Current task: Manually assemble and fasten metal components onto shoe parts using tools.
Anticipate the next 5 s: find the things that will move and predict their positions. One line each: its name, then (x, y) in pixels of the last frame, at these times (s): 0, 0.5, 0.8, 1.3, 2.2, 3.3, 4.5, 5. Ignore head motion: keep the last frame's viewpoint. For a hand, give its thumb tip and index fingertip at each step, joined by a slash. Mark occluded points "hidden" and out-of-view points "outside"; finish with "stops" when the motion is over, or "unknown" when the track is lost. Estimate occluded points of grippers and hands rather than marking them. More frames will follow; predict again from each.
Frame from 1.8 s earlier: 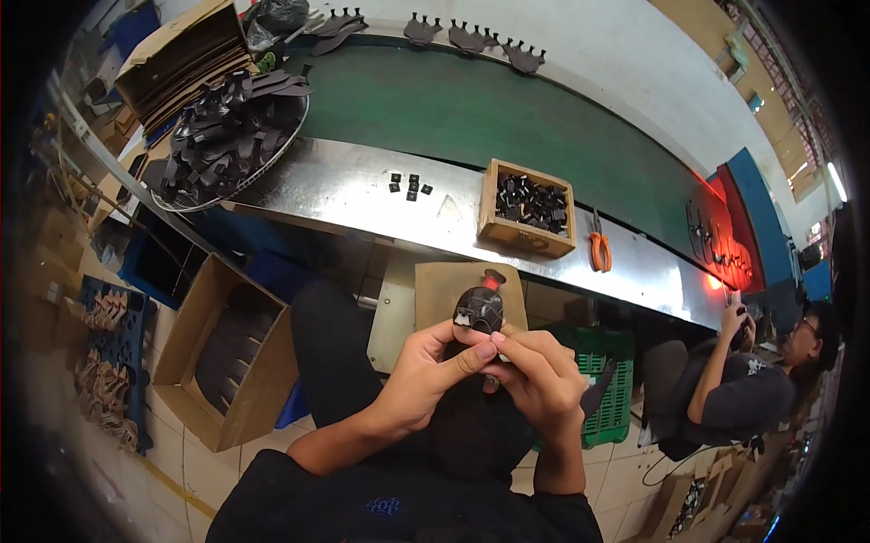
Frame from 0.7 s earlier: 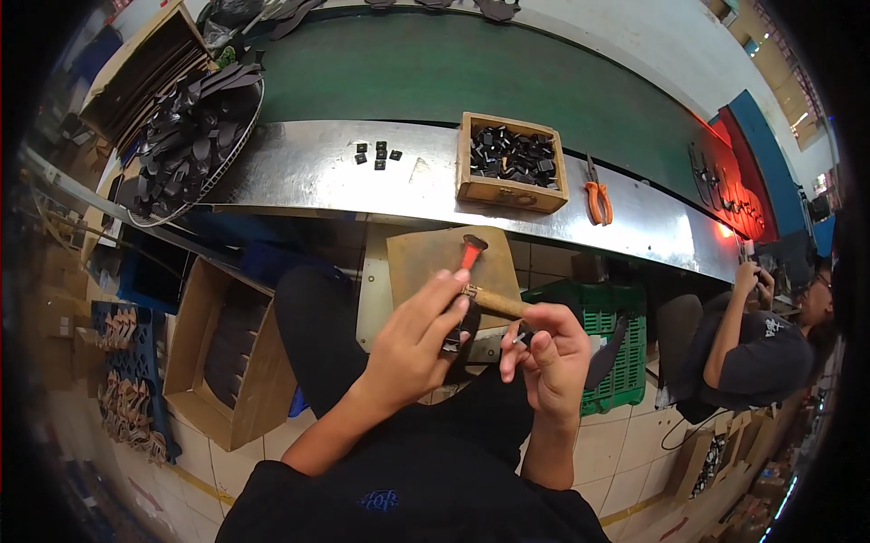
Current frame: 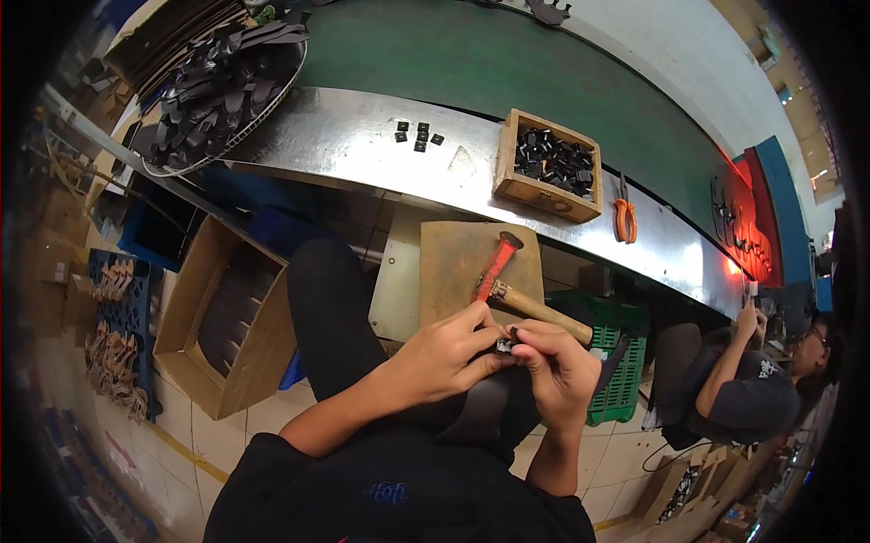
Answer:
red-headed hammer with wooden handle: (514, 299) (514, 299) (508, 300) (617, 313) (552, 295) (605, 293) (505, 308) (505, 308)
black heeled shoe sole: (483, 400) (478, 398) (472, 400) (482, 318) (481, 332) (481, 328) (483, 456) (473, 434)
small black heel tip with metal pin: (504, 345) (503, 336) (488, 346) (495, 245) (489, 251) (485, 249) (520, 397) (494, 366)
left hand: (506, 361)/(500, 342) (497, 359)/(481, 344) (495, 364)/(484, 346) (498, 264)/(494, 243) (482, 262)/(494, 242) (478, 288)/(460, 196) (507, 415)/(512, 443) (494, 384)/(500, 404)
right hand: (514, 346)/(525, 334) (527, 330)/(537, 314) (525, 324)/(547, 312) (592, 339)/(584, 342) (532, 334)/(525, 319) (570, 339)/(573, 325) (560, 400)/(492, 395) (613, 207)/(628, 208)

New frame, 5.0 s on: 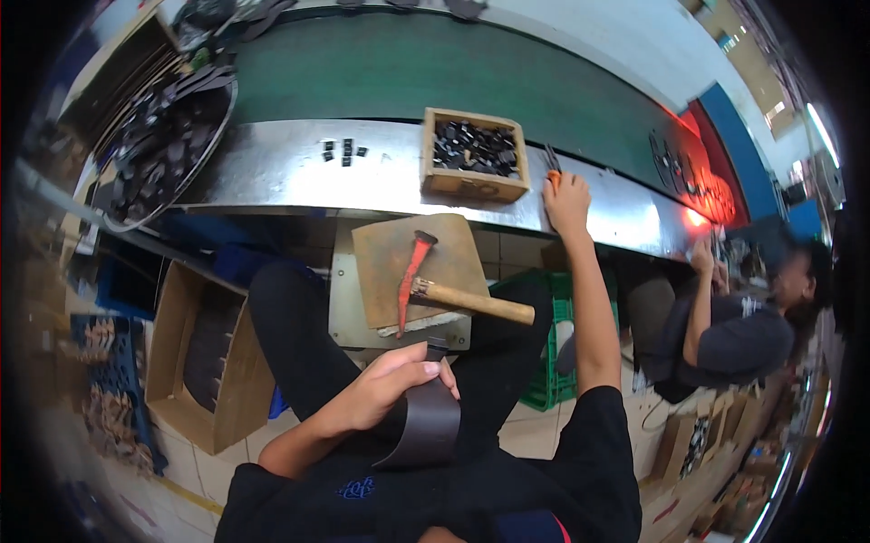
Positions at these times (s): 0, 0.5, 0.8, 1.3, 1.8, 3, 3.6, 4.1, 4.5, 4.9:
red-headed hammer with wooden handle: (446, 295) (446, 295) (446, 295) (446, 295) (446, 295) (446, 295) (446, 295) (485, 296) (487, 291) (502, 285)
orange-handled pliers: (555, 172) (531, 274) (502, 360) (500, 362) (506, 373) (501, 352) (568, 186) stops
black heeled shoe sole: (428, 414) (440, 404) (441, 418) (440, 427) (438, 437) (440, 435) (414, 424) (381, 378) (428, 320) (427, 318)
small black heel tip with metal pin: (436, 346) (441, 331) (446, 343) (445, 356) (450, 368) (444, 366) (418, 352) (365, 297) (430, 244) (420, 243)
left hand: (437, 362)/(451, 382) (441, 352)/(454, 371) (441, 359)/(454, 381) (441, 373)/(456, 390) (441, 386)/(453, 407) (439, 391)/(448, 412) (416, 374)/(428, 393) (389, 312)/(400, 309) (426, 259)/(426, 239) (420, 268)/(422, 235)
right hand: (551, 182)/(567, 180) (534, 298)/(522, 305) (522, 403)/(513, 373) (518, 405)/(523, 372) (526, 410)/(532, 385) (526, 391)/(546, 358) (564, 191)/(575, 189) (498, 327)/(501, 307) (496, 321)/(493, 297) (501, 310)/(501, 293)

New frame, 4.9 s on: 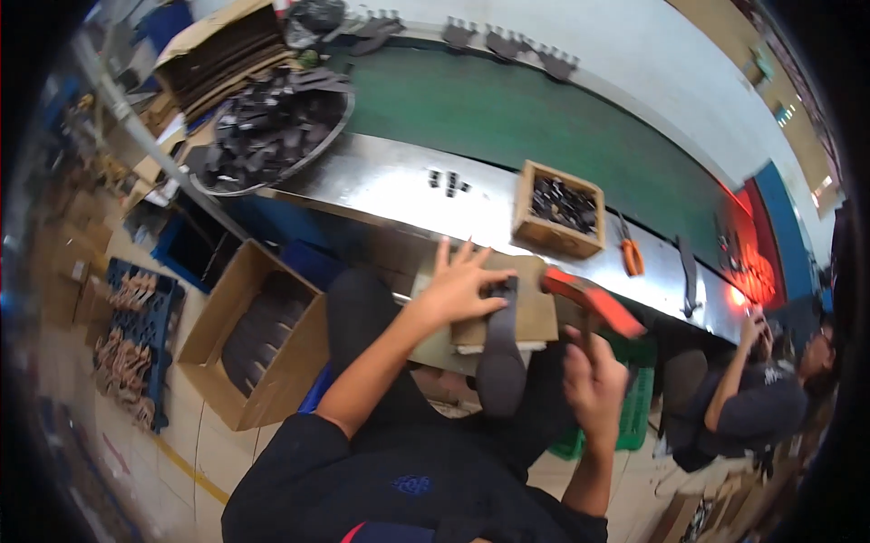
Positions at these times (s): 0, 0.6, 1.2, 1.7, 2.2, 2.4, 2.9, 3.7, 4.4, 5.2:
red-headed hammer with wooden handle: (587, 326) (577, 386) (567, 378) (576, 384) (578, 380) (572, 381) (570, 379) (570, 382) (680, 334) (645, 323)
black heeled shoe sole: (500, 350) (338, 38) hidden hidden hidden hidden hidden hidden hidden hidden
black heeled shoe sole: (688, 276) (688, 276) (688, 276) (695, 285) (703, 258) (593, 273) (513, 335) stops
small black heel tip with metal pin: hidden hidden hidden hidden hidden hidden hidden hidden (613, 295) (583, 311)
left hand: (505, 304)/(512, 276) (285, 32)/(273, 43) (418, 36)/(414, 8) (690, 304)/(685, 270) (695, 198)/(700, 194) (605, 186)/(604, 179) (500, 198)/(497, 191) (555, 198)/(557, 196) (597, 304)/(608, 277) (561, 327)/(586, 302)
right hand: (577, 349)/(578, 336) (571, 389)/(559, 386) (550, 384)/(543, 390) (555, 383)/(543, 383) (562, 388)/(551, 389) (558, 386)/(546, 388) (557, 386)/(546, 389) (557, 386)/(548, 391) (631, 329)/(621, 304) (584, 322)/(587, 295)

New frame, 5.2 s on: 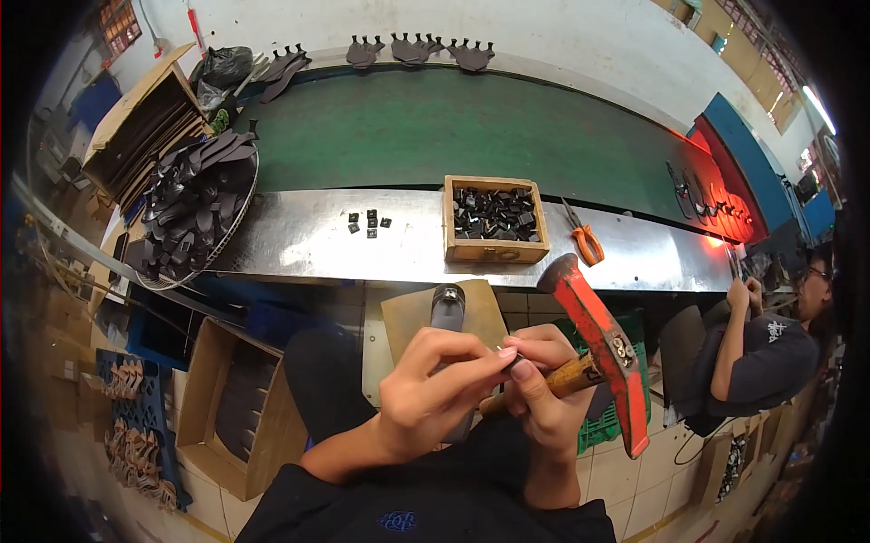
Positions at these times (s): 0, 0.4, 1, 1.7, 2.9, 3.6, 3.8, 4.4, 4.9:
red-headed hammer with wooden handle: (578, 373) (566, 353) (562, 353) (482, 294) (510, 335) (570, 353) (499, 332) (501, 323) (478, 351)
black heeled shoe sole: (449, 319) (449, 319) (449, 319) (458, 381) (458, 389) (460, 389) (460, 387) (459, 462) (447, 491)
small black heel tip with metal pin: (510, 358) (496, 351) (498, 351) (449, 306) (453, 314) (450, 311) (445, 313) (477, 398) (477, 433)
left hand: (492, 376)/(507, 353) (486, 363)/(496, 351) (477, 333)/(459, 316) (454, 324)/(445, 308) (455, 326)/(452, 307) (457, 346)/(405, 269) (455, 345)/(405, 269) (467, 410)/(472, 398) (477, 455)/(459, 465)
right hand: (513, 371)/(511, 339) (508, 371)/(504, 329) (509, 350)/(506, 338) (461, 315)/(460, 297) (502, 358)/(504, 313) (532, 381)/(527, 349) (496, 361)/(500, 338) (506, 343)/(503, 309) (486, 440)/(463, 424)

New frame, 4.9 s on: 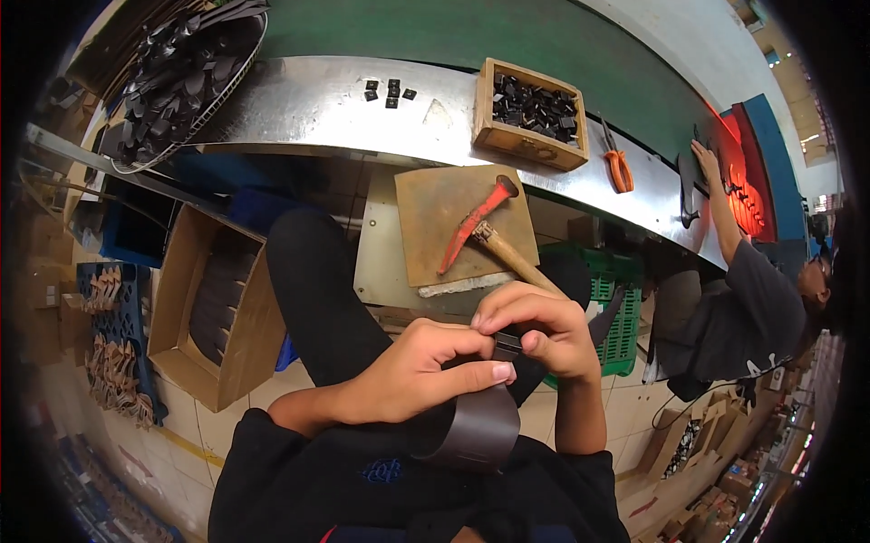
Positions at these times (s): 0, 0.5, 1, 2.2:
black heeled shoe sole: (481, 418) (476, 433) (172, 11) hidden
black heeled shoe sole: (687, 187) (687, 187) (687, 187) (666, 182)
left hand: (504, 371)/(475, 381) (522, 419)/(522, 423) (115, 75)/(115, 90) (213, 164)/(199, 128)
right hand: (517, 353)/(489, 330) (535, 401)/(520, 374) (609, 303)/(596, 303) (665, 196)/(671, 198)

